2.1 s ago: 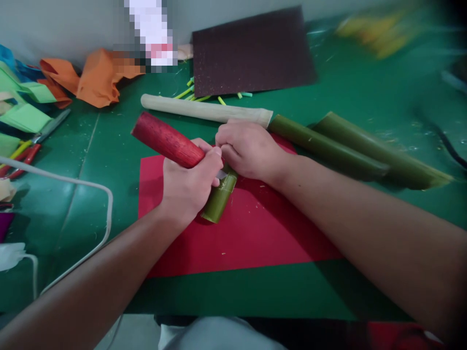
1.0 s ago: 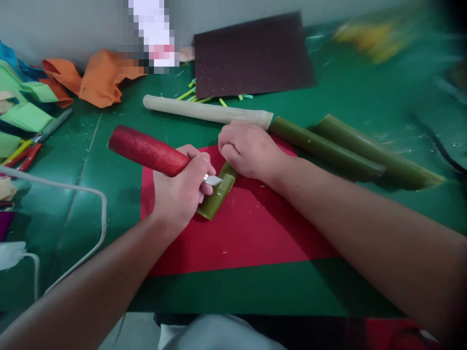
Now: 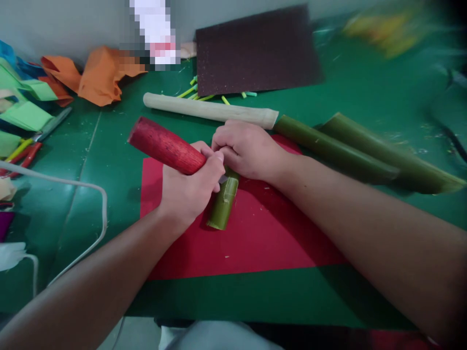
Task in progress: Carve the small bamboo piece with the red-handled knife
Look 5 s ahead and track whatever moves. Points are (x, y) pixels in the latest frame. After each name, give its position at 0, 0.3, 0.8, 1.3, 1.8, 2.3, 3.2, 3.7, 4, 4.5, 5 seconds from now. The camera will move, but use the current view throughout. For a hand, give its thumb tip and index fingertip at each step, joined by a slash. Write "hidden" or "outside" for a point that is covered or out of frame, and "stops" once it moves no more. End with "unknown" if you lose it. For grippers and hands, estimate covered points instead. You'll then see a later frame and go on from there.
red-handled carving knife: (176, 151) (180, 146) (183, 140) (182, 148) (186, 139) (184, 137) (181, 148) (178, 153) (162, 153) (137, 164) (135, 168)
small green bamboo piece: (227, 191) (227, 191) (228, 190) (229, 191) (228, 190) (227, 190) (227, 190) (227, 190) (224, 186) (240, 187) (231, 187)
left hand: (222, 154)/(219, 168) (229, 151)/(221, 169) (226, 153)/(224, 169) (222, 163)/(222, 176) (221, 157)/(219, 171) (225, 153)/(223, 165) (223, 166)/(219, 180) (220, 169)/(218, 184) (213, 156)/(213, 176) (195, 151)/(199, 172) (193, 148)/(197, 170)
right hand: (217, 147)/(217, 158) (216, 149)/(222, 158) (215, 148)/(222, 159) (217, 145)/(217, 156) (215, 145)/(217, 157) (215, 147)/(229, 155) (218, 144)/(217, 156) (218, 143)/(217, 156) (222, 143)/(212, 149) (240, 98)/(231, 104) (239, 196)/(252, 196)

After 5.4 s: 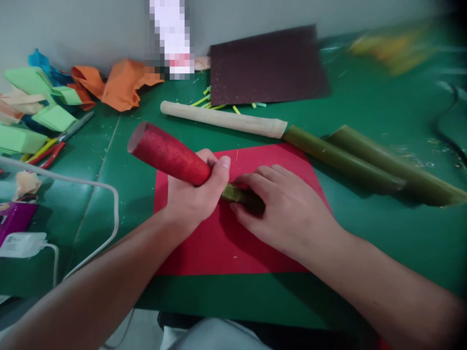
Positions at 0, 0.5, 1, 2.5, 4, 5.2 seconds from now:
red-handled carving knife: (179, 160) (190, 161) (192, 169) (206, 146) (205, 157) (317, 147)
small green bamboo piece: (235, 193) (242, 197) (242, 195) (242, 195) (249, 182) (242, 180)
left hand: (225, 159)/(221, 183) (235, 168)/(233, 188) (236, 176)/(233, 188) (240, 163)/(238, 179) (257, 160)/(239, 171) (223, 187)/(232, 172)
right hand: (239, 202)/(239, 189) (246, 205)/(248, 200) (239, 202)/(243, 197) (240, 199)/(247, 200) (253, 190)/(237, 164) (283, 143)/(291, 138)

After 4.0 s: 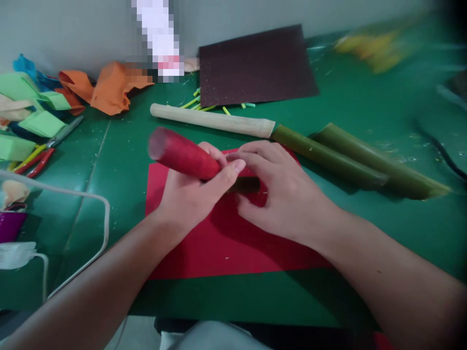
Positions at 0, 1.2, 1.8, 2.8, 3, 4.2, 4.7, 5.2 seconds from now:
red-handled carving knife: (191, 159) (297, 147) (308, 150) (312, 155) (309, 156) (311, 153) (310, 154) (314, 155)
left hand: (243, 161)/(226, 173) (213, 189)/(222, 173) (216, 191)/(217, 182) (218, 195)/(219, 192) (218, 194)/(219, 193) (228, 193)/(226, 191) stops
right hand: (242, 191)/(226, 165) (265, 145)/(274, 139) (237, 157)/(247, 162) (241, 164)/(255, 179) (243, 163)/(251, 176) (248, 163)/(253, 176) (246, 164)/(253, 177) (249, 161)/(253, 176)

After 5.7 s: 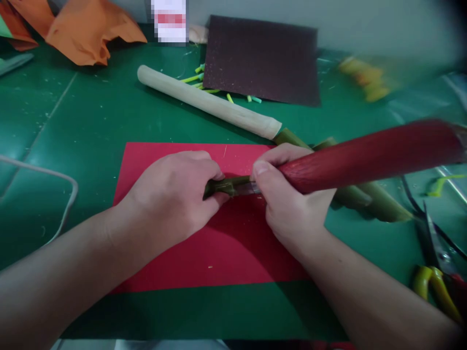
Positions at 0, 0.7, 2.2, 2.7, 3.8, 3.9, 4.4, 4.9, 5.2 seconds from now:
red-handled carving knife: (348, 163) (349, 167) (345, 174) (347, 171) (349, 171) (349, 171) (348, 170) (347, 167) (349, 170)

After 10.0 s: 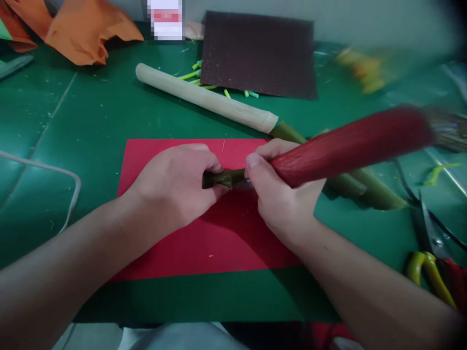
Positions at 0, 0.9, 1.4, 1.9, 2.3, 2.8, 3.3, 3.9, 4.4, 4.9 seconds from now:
red-handled carving knife: (334, 152) (340, 152) (359, 173) (352, 161) (338, 143) (334, 137) (332, 144) (335, 143) (336, 145) (337, 154)
right hand: (245, 152)/(255, 176) (252, 144)/(257, 170) (300, 144)/(265, 166) (262, 148)/(272, 156) (246, 151)/(251, 163) (242, 138)/(253, 161) (249, 148)/(254, 165) (251, 148)/(254, 163) (248, 149)/(252, 171) (252, 150)/(253, 170)

